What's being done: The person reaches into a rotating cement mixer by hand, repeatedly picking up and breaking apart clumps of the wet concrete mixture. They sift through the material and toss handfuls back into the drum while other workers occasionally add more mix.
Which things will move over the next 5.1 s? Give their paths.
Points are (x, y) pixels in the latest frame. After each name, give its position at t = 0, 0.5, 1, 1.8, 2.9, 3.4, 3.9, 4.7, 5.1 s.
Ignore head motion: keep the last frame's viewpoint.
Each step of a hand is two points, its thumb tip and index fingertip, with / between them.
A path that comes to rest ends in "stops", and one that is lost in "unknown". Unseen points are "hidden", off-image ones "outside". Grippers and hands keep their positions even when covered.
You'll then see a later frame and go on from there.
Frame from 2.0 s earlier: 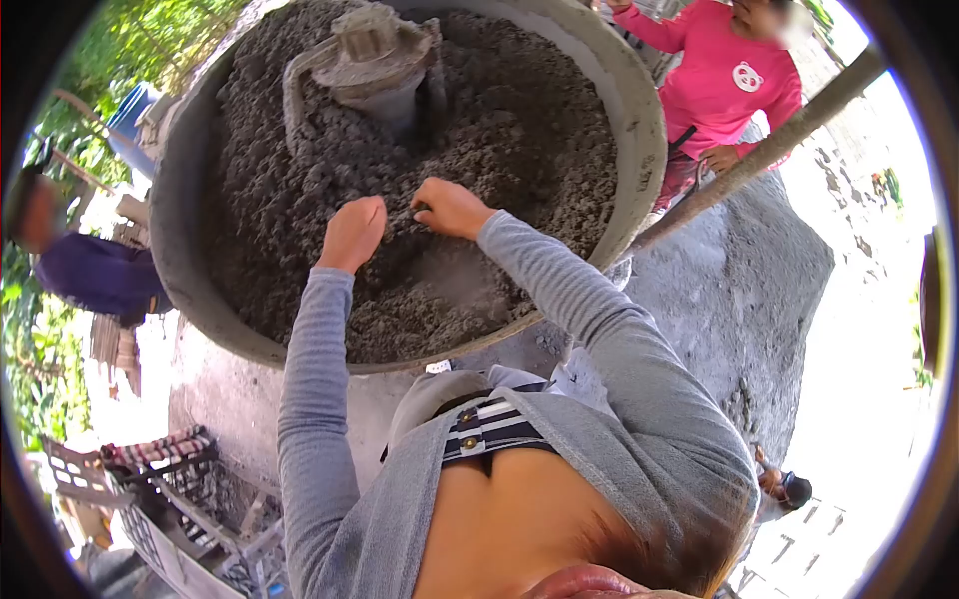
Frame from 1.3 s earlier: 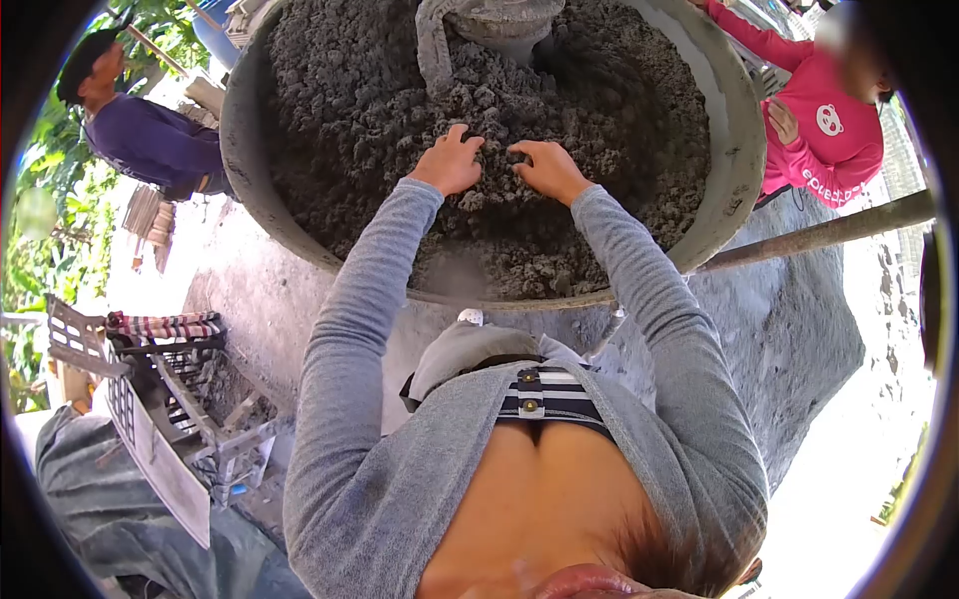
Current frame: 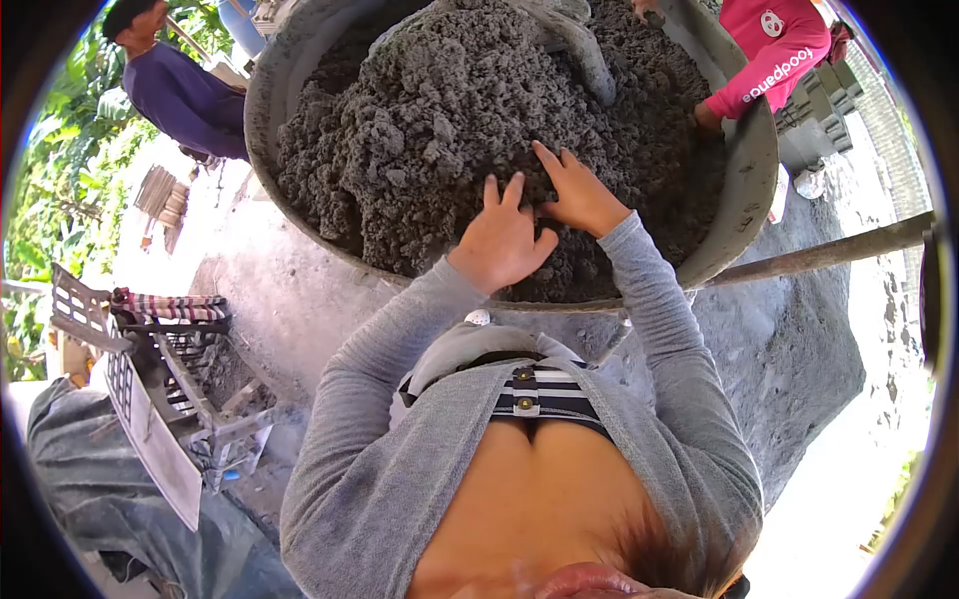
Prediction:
left hand: (543, 238)/(523, 206) (498, 251)/(517, 213) (484, 174)/(497, 152) (465, 178)/(467, 174) (474, 183)/(478, 178) (478, 183)/(482, 178) (481, 181)/(483, 177) (460, 158)/(456, 131) (473, 119)/(456, 79)
right hand: (549, 207)/(541, 142) (570, 248)/(565, 192) (559, 208)/(552, 203) (538, 217)/(544, 203) (533, 217)/(538, 198) unknown

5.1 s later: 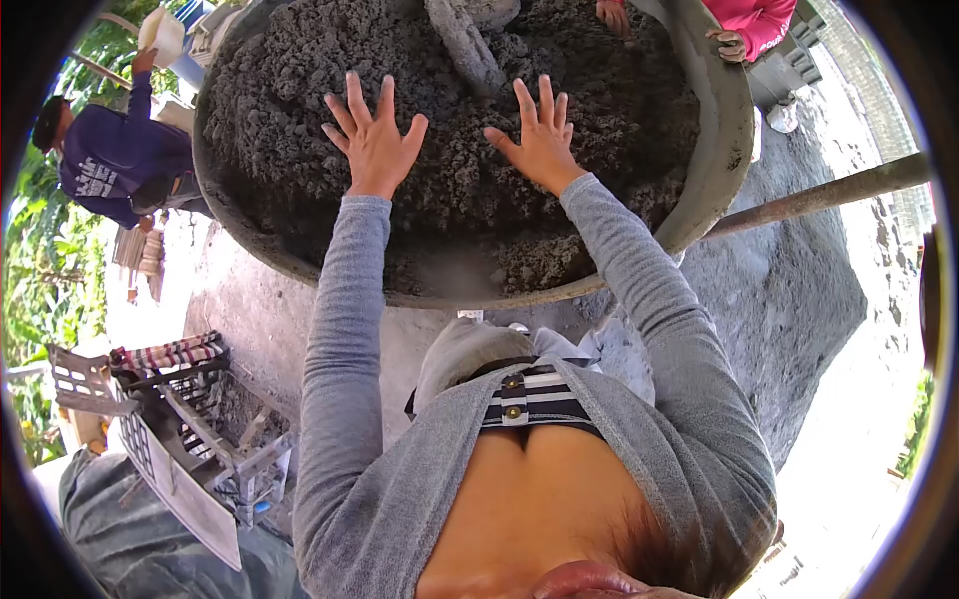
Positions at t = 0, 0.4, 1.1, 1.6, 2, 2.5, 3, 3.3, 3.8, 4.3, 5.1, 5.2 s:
left hand: (418, 118)/(392, 79) (394, 142)/(339, 77) (507, 193)/(480, 140) (535, 255)/(516, 258) (437, 160)/(438, 150) (458, 136)/(462, 99) (472, 110)/(463, 101) (501, 121)/(492, 117) (496, 144)/(476, 146) (496, 164)/(483, 150) (474, 187)/(482, 178) (492, 193)/(500, 185)
right hand: (490, 139)/(522, 90) (467, 213)/(484, 122) (507, 189)/(496, 111) (569, 223)/(560, 179) (571, 144)/(561, 121) (549, 145)/(546, 127) (496, 145)/(517, 93) (516, 158)/(516, 114) (549, 116)/(542, 105) (561, 114)/(557, 97) (503, 176)/(475, 149) (518, 177)/(488, 158)

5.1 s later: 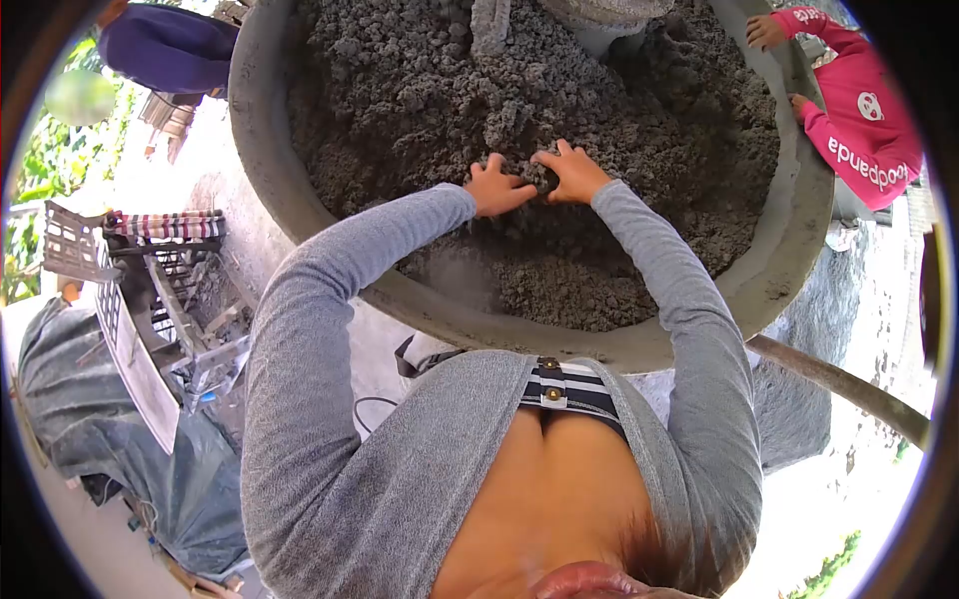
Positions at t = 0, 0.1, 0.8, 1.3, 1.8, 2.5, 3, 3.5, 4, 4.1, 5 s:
wet concrete clump: hidden hidden hidden hidden (573, 171) (752, 270) hidden hidden hidden hidden hidden
left hand: (516, 200)/(529, 193) (532, 215)/(543, 208) (572, 291)/(580, 249) (355, 73)/(349, 52) (471, 190)/(464, 127) (729, 299)/(706, 239) (427, 236)/(431, 225) (387, 69)/(415, 52) (442, 76)/(442, 75) (465, 88)/(461, 89) (466, 109)/(493, 131)
right hand: (551, 200)/(534, 158) (565, 207)/(544, 174) (650, 252)/(650, 235) (457, 155)/(490, 56) (531, 209)/(589, 136) (743, 275)/(761, 246) (627, 244)/(628, 215) (523, 123)/(526, 97) (500, 128)/(544, 99) (494, 136)/(535, 106) (557, 178)/(557, 144)

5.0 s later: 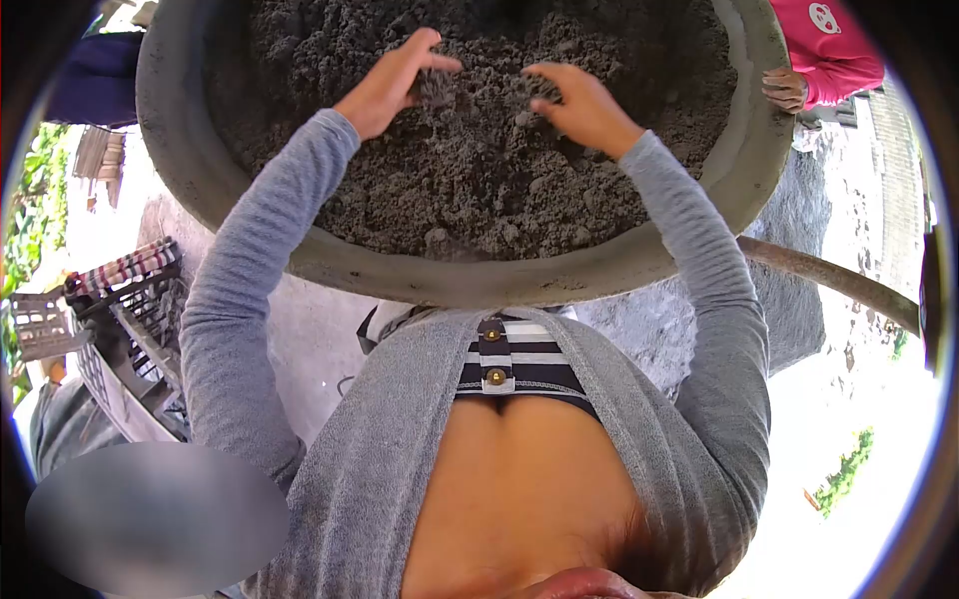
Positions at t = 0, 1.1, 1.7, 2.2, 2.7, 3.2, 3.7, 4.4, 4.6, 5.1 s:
grey concrete lump: hidden hidden hidden hidden (606, 82) (619, 187) (595, 141) (556, 51) (548, 37) (499, 132)
left hand: (429, 38)/(459, 59) (425, 109)/(444, 90) (332, 143)/(362, 110) (261, 165)/(290, 95) (441, 159)/(461, 103) (516, 251)/(516, 226) (341, 87)/(358, 55) (384, 25)/(378, 11) (416, 51)/(417, 41) (481, 122)/(472, 122)
right hand: (535, 100)/(529, 64) (564, 181)/(557, 159) (565, 186)/(558, 167) (583, 198)/(590, 177) (570, 102)/(593, 60) (594, 196)/(625, 164) (580, 152)/(589, 127) (549, 10)/(555, 18) (537, 34)/(547, 35) (497, 140)/(496, 130)

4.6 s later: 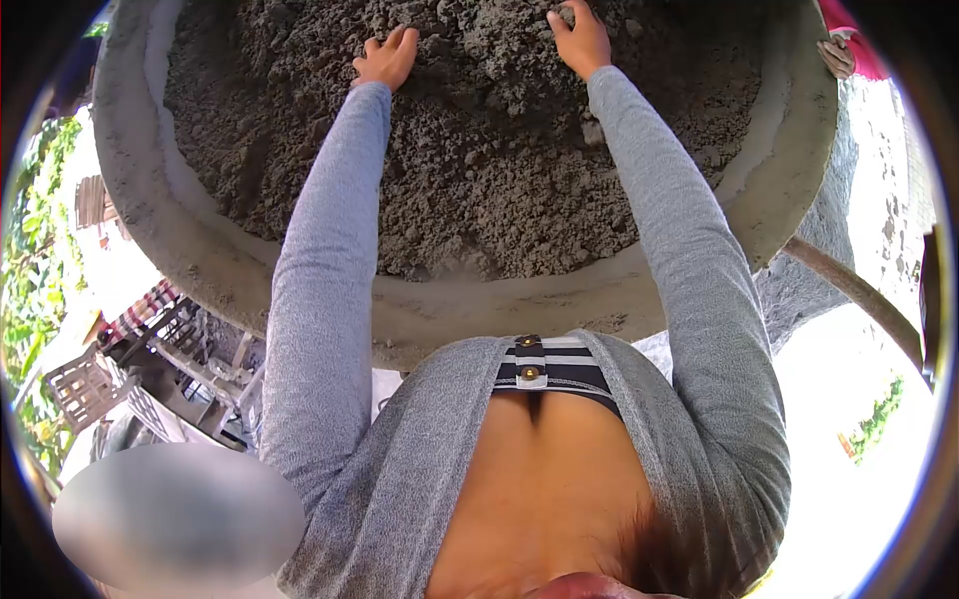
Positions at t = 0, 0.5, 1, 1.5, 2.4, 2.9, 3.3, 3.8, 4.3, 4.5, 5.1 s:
grey concrete lump: (566, 16) (523, 135) (647, 109) (682, 159) hidden hidden hidden hidden hidden hidden hidden
left hand: (409, 46)/(407, 33) (502, 129)/(490, 124) (455, 140)/(456, 91) (414, 240)/(421, 190) (213, 368)/(222, 368) (224, 342)/(222, 324) (225, 347)/(228, 337) (174, 442)/(176, 392) (198, 334)/(199, 283) (222, 303)/(227, 265) (206, 141)/(220, 121)
right hand: (553, 15)/(564, 13) (523, 145)/(520, 131) (624, 121)/(629, 86) (671, 160)/(670, 132) unknown

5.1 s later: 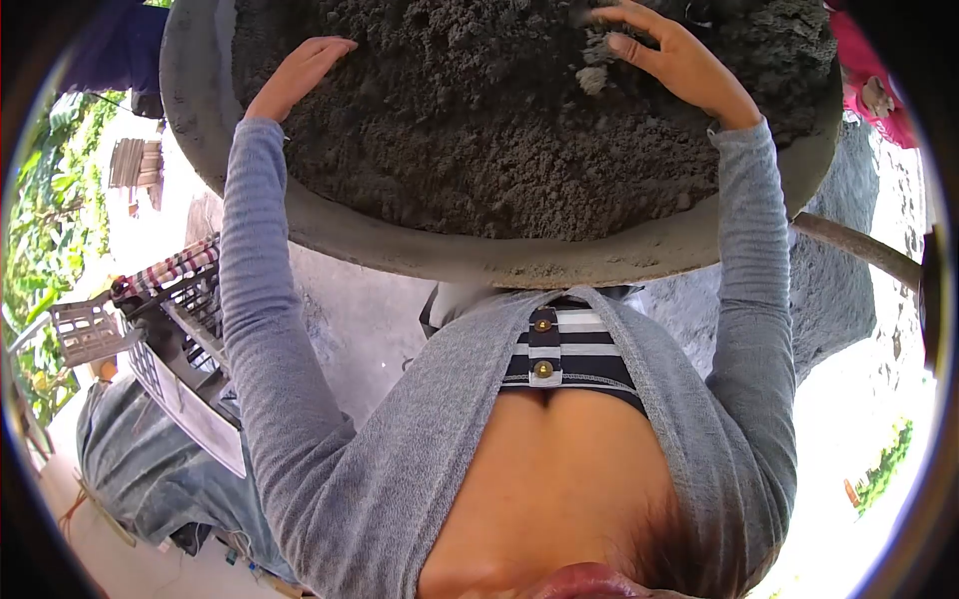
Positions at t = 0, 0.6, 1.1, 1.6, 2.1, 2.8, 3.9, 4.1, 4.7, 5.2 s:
handful of grey concrete lumps: hidden hidden hidden hidden (561, 137) (550, 140) (566, 145) (571, 154) (495, 480) hidden
left hand: (337, 48)/(346, 42) (393, 100)/(384, 101) (488, 99)/(472, 122) (529, 162)/(511, 164) (488, 169)/(484, 182) (450, 145)/(444, 163) (534, 228)/(529, 173) (386, 303)/(372, 261) (314, 408)/(298, 401) (388, 445)/(390, 443)
right hand: (612, 40)/outside (644, 116)/(652, 112) (564, 83)/(598, 78) (556, 134)/(554, 110) (558, 136)/(537, 129) (543, 128)/(513, 128) (556, 83)/(523, 107) (567, 98)/(528, 124) (494, 456)/(466, 473) (493, 280)/(477, 279)

